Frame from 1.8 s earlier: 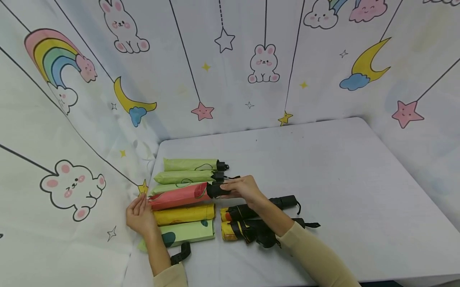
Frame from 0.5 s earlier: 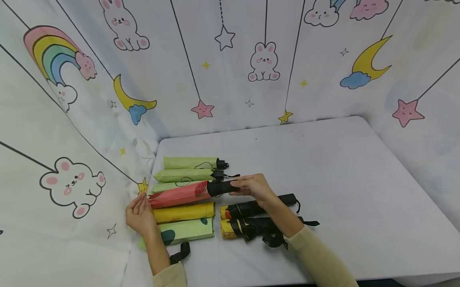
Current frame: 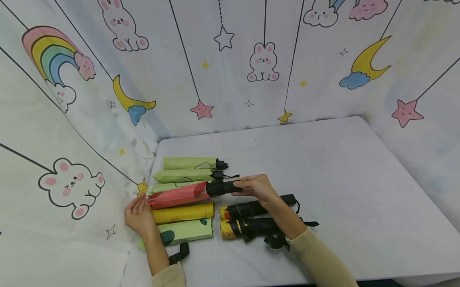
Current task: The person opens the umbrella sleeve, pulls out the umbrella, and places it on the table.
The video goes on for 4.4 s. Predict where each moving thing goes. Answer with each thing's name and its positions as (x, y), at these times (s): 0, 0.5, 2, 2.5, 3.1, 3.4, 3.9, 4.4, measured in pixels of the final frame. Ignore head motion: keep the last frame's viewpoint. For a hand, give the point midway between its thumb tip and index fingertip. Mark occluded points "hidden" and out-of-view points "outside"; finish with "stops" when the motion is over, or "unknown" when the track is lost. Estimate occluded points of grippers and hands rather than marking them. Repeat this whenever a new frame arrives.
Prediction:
black and red folded umbrella: (223, 187) (226, 187) (232, 187) (236, 186) (241, 186) (244, 186) (250, 187) (253, 191)
right hand: (236, 183) (243, 183) (254, 182) (260, 181) (269, 181) (272, 182) (279, 183) (286, 185)

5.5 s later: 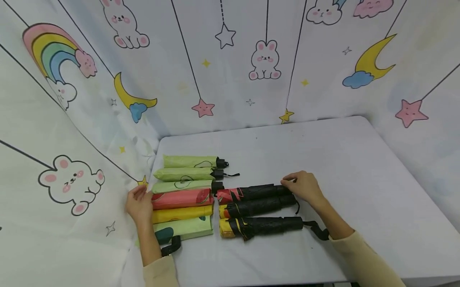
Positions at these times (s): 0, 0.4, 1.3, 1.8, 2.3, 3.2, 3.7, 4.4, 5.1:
green avocado-print umbrella sleeve: (183, 186) (183, 186) (183, 186) (177, 189) (177, 188) (174, 187) (171, 187) (170, 190) (175, 185)
black and green folded umbrella: (218, 186) (218, 186) (218, 186) (217, 185) (216, 185) (208, 179) (209, 179) (211, 177) (215, 175)
right hand: (283, 181) (265, 174) (226, 185) (221, 193) (222, 191) (210, 178) (211, 178) (217, 175) (225, 172)

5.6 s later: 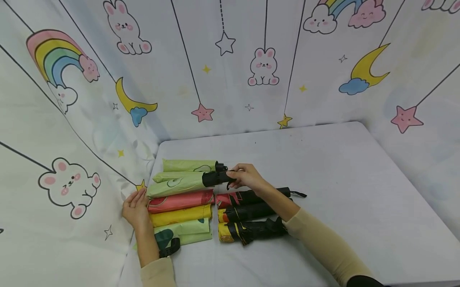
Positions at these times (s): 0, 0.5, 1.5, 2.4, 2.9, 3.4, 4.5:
black and green folded umbrella: (216, 178) (217, 179) (221, 180) (224, 181) (225, 182) (226, 182) (235, 177)
right hand: (229, 175) (231, 175) (236, 176) (239, 177) (241, 178) (242, 180) (261, 172)

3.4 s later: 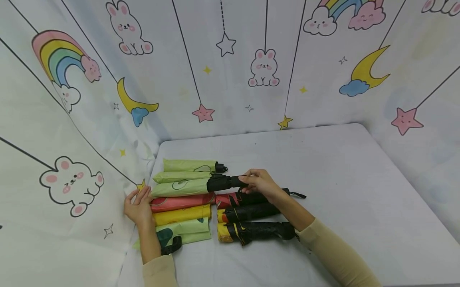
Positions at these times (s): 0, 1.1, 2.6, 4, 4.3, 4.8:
black and green folded umbrella: (226, 183) (235, 174) (249, 183) (240, 187) stops
left hand: (145, 192) (137, 191) (146, 194) (147, 181) (147, 178) (148, 174)
right hand: (241, 180) (260, 173) (282, 177) (251, 170) (241, 170) (225, 173)

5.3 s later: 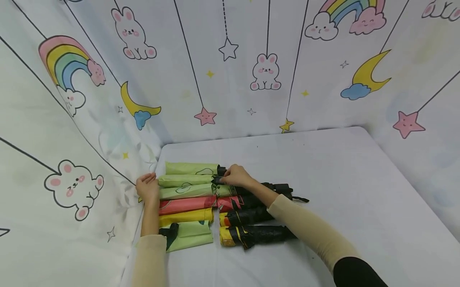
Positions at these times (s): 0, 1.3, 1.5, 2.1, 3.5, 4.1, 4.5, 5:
black and red folded umbrella: (218, 180) (212, 175) (211, 174) (214, 173) (219, 172) (223, 171) (225, 172) (227, 172)
right hand: (222, 182) (216, 173) (216, 172) (218, 170) (231, 168) (239, 168) (241, 168) (245, 169)

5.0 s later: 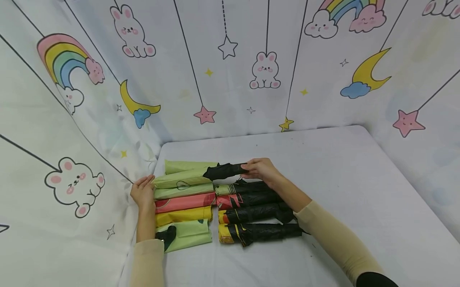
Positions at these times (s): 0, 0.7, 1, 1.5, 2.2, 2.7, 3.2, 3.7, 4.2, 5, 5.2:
black and red folded umbrella: (226, 171) (228, 171) (229, 170) (233, 170) (242, 171) (245, 174) stops
left hand: (149, 181) (149, 180) (148, 181) (147, 181) (146, 182) (146, 181) (144, 178) (148, 170) (155, 162) (160, 157) (163, 157)
right hand: (244, 167) (248, 167) (252, 166) (258, 166) (272, 166) (276, 168) (279, 172) (269, 165) (245, 164) (227, 165) (224, 167)

